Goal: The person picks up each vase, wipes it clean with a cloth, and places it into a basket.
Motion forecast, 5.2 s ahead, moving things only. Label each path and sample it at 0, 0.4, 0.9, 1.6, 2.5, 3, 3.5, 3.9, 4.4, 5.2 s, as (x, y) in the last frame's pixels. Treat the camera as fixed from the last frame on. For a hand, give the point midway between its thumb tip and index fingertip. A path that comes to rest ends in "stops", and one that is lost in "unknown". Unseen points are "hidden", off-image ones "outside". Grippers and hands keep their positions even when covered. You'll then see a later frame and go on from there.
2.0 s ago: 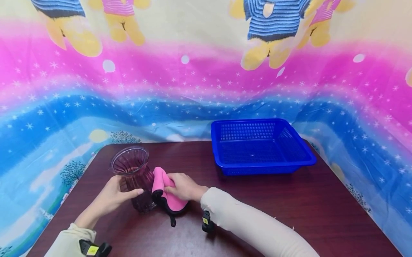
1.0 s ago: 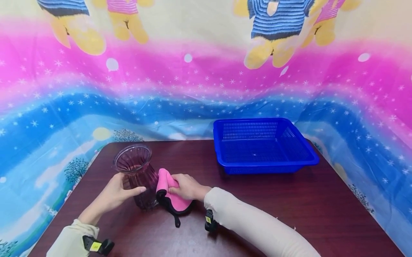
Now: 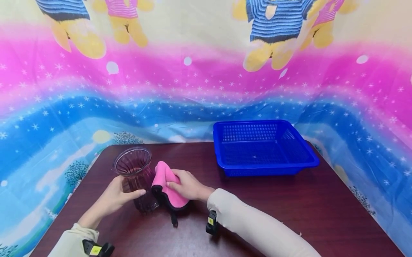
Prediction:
pink cloth with black trim: (169, 187) (165, 181) (160, 178) (160, 178) (164, 187) (170, 193) (172, 195) (173, 197) (174, 197) (172, 192)
right hand: (167, 182) (163, 175) (157, 170) (159, 174) (164, 181) (168, 189) (170, 192) (171, 193) (170, 193) (169, 188)

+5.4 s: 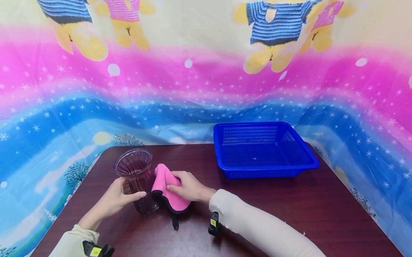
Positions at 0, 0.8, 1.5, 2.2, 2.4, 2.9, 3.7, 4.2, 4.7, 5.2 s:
pink cloth with black trim: (171, 189) (164, 180) (160, 179) (161, 183) (163, 186) (169, 193) (172, 197) stops
right hand: (168, 185) (162, 174) (159, 174) (161, 178) (162, 181) (167, 188) (171, 194) (172, 195) stops

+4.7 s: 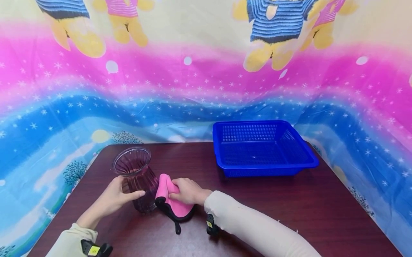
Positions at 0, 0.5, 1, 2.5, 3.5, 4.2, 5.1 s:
pink cloth with black trim: (174, 197) (174, 197) (174, 197) (182, 198) (194, 201) (205, 201) (223, 203)
right hand: (173, 195) (173, 195) (172, 191) (179, 192) (188, 196) (198, 196) (216, 196)

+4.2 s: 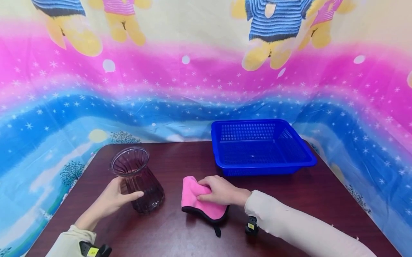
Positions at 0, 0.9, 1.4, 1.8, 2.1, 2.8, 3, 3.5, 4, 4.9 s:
pink cloth with black trim: (204, 201) (222, 202) (229, 202) (237, 199) (242, 197) (246, 197) stops
right hand: (197, 195) (215, 196) (221, 195) (229, 192) (236, 190) (241, 192) (242, 194) (241, 195) (240, 198) (241, 192)

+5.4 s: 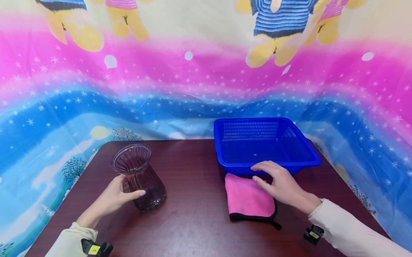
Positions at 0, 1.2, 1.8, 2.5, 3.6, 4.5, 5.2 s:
purple glass vase: (141, 178) (141, 177) (141, 178) (142, 178) (146, 174) (150, 161) (164, 151)
left hand: (145, 182) (145, 182) (145, 180) (148, 180) (150, 176) (156, 164) (171, 154)
right hand: (255, 175) (279, 164) stops

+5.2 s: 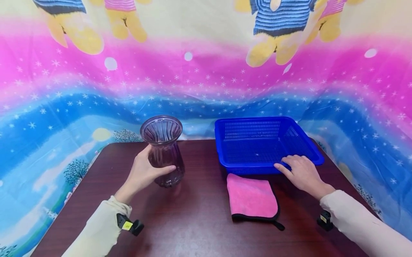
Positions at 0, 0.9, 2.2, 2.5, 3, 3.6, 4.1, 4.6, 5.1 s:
purple glass vase: (165, 152) (192, 145) (230, 124) (240, 123) (251, 123) (261, 129) (261, 134) (263, 139) (263, 143)
left hand: (171, 155) (196, 145) (231, 126) (241, 126) (252, 126) (260, 134) (261, 138) (263, 143) (263, 146)

